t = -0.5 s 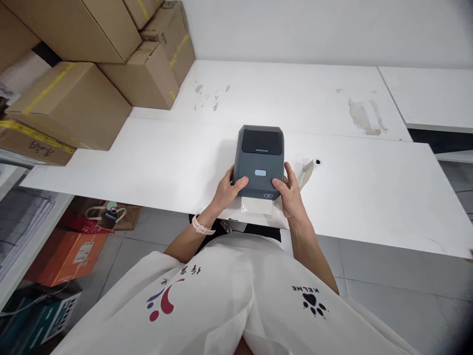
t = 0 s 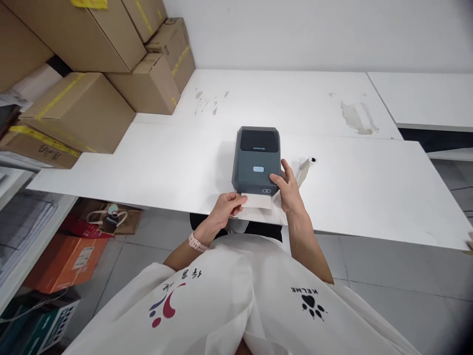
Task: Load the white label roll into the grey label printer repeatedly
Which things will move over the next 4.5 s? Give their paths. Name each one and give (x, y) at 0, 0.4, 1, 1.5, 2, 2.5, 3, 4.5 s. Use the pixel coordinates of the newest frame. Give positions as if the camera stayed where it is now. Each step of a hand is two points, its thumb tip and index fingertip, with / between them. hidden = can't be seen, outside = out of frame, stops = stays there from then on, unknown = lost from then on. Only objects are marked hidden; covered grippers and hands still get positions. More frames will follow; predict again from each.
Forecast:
grey label printer: (257, 162) (257, 161) (258, 151) (259, 136) stops
large white label roll: (255, 156) (255, 156) (255, 156) (255, 156) (273, 147) (301, 134) (298, 136) (298, 136)
small white label roll: (310, 162) (310, 162) (310, 162) (310, 162) (310, 162) (310, 162) (311, 155) (250, 162)
left hand: (250, 196)/(239, 205) (230, 176)/(232, 174) (233, 147)/(236, 134) (238, 161)/(237, 153) (238, 161)/(237, 152) (237, 161)/(238, 152) (238, 161)/(238, 152) (244, 158)/(238, 152)
right hand: (270, 172)/(283, 156) (262, 168)/(281, 142) (300, 143)/(300, 120) (261, 119)/(264, 99) (271, 159)/(260, 126) (294, 142)/(297, 124) (303, 164)/(293, 153) (257, 186)/(248, 180)

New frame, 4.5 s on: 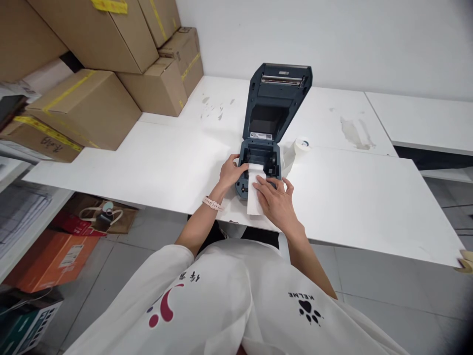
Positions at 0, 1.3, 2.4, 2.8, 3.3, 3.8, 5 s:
grey label printer: (262, 142) (263, 141) (262, 167) (262, 168) (263, 166) (264, 164) (263, 141)
small white label roll: (256, 169) (259, 168) hidden hidden hidden (260, 174) (313, 171)
left hand: (248, 164)/(242, 157) (250, 163)/(239, 156) (255, 176)/(244, 159) (242, 196)/(239, 200) (253, 202)/(246, 217) (226, 173)/(231, 179) (243, 166)/(242, 146)
right hand: (260, 192)/(251, 185) (259, 198)/(254, 188) (270, 182)/(269, 164) (272, 181)/(268, 169) (266, 181)/(261, 177) (278, 183)/(295, 149) (309, 178)/(302, 168)

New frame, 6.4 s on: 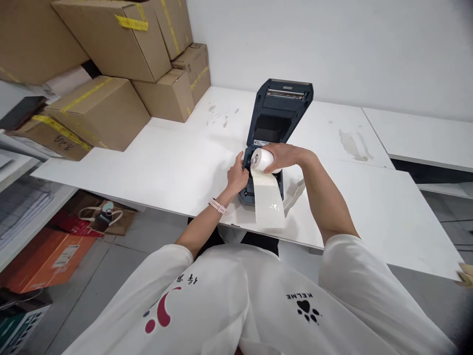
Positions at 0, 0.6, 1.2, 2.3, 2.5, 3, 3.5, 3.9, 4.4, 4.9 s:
grey label printer: (266, 145) (265, 147) (266, 147) (266, 167) (266, 172) (265, 171) (265, 173) (265, 173) (264, 173) (271, 165)
large white label roll: (263, 161) (261, 165) (262, 167) (262, 173) hidden hidden hidden hidden hidden hidden
left hand: (244, 172)/(242, 152) (245, 170)/(243, 153) (248, 168)/(246, 154) (236, 171)/(232, 165) (250, 172)/(239, 162) (254, 181)/(244, 169) (258, 208)/(249, 219) (253, 204)/(244, 217) (246, 191)/(238, 177) (246, 170)/(245, 155)
right hand: (264, 173)/(261, 158) (256, 183)/(252, 172) (251, 197)/(247, 187) (296, 162)/(283, 155) (278, 183)/(291, 165) (272, 187)/(283, 174) (274, 186)/(283, 174) (266, 178)/(287, 155) (267, 181)/(287, 159) (296, 173)/(301, 153)

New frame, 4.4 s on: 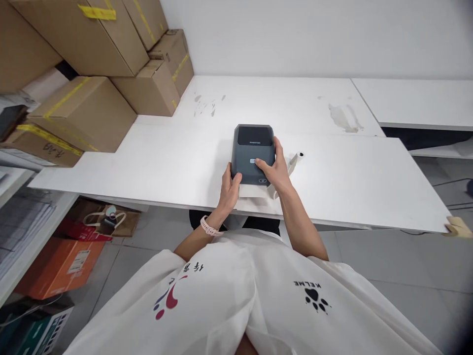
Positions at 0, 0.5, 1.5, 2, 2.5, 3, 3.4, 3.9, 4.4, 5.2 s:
grey label printer: (253, 155) (257, 145) (254, 129) (254, 131) (255, 132) (254, 131) (254, 130) (253, 129) (254, 130) (255, 154)
large white label roll: hidden hidden (253, 147) (292, 126) (286, 130) stops
small white label roll: (299, 156) (299, 156) (299, 156) (299, 156) (297, 159) (249, 151) stops
left hand: (237, 174)/(230, 163) (234, 153)/(232, 139) (235, 156)/(235, 150) (235, 157)/(235, 150) (235, 157)/(236, 150) (236, 157)/(236, 150) (241, 155)/(236, 147) (246, 153)/(233, 144) (249, 176)/(226, 158) (243, 168)/(232, 160)
right hand: (257, 162)/(275, 138) (281, 148)/(286, 130) (254, 158)/(244, 137) (286, 131)/(290, 117) (295, 162)/(295, 152) (251, 152)/(244, 148) (252, 173)/(247, 169) (252, 179)/(249, 174) (303, 68)/(277, 63) (268, 164)/(258, 158)

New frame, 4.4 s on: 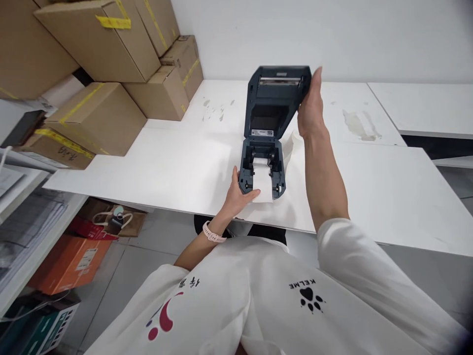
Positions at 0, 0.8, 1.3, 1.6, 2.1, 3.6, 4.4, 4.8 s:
grey label printer: (265, 138) (265, 163) (263, 163) (264, 162) (266, 145) (264, 139) stops
large white label roll: (297, 138) (297, 138) (297, 138) (297, 138) (297, 138) (297, 138) (261, 154) (260, 157)
left hand: (258, 186)/(234, 165) (252, 178)/(240, 167) (266, 197)/(263, 207) (262, 196)/(261, 211) (248, 164)/(244, 153) (242, 164)/(241, 144) stops
right hand: (321, 75)/(291, 69) (279, 174)/(268, 167) (275, 177)/(264, 172) (269, 180)/(264, 174) (302, 107)/(310, 71) (309, 154)/(315, 137) (259, 166)/(255, 154) (256, 173)/(251, 163)

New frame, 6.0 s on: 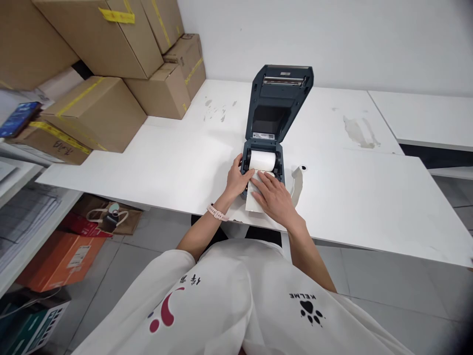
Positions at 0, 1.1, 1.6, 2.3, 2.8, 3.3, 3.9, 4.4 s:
grey label printer: (266, 139) (267, 144) (267, 167) (263, 167) (264, 167) (266, 166) (269, 163) (265, 143)
left hand: (252, 168)/(243, 153) (257, 188)/(269, 188) (249, 176)/(233, 162) (249, 196)/(244, 201) (253, 198)/(245, 213) (229, 172)/(234, 170) (241, 174)/(240, 158) (244, 167)/(244, 155)
right hand: (253, 192)/(250, 179) (318, 77)/(298, 77) (276, 178)/(288, 161) (273, 179)/(285, 167) (266, 170)/(288, 150) (274, 191)/(291, 164) (299, 179)/(298, 158) (280, 117)/(290, 91)

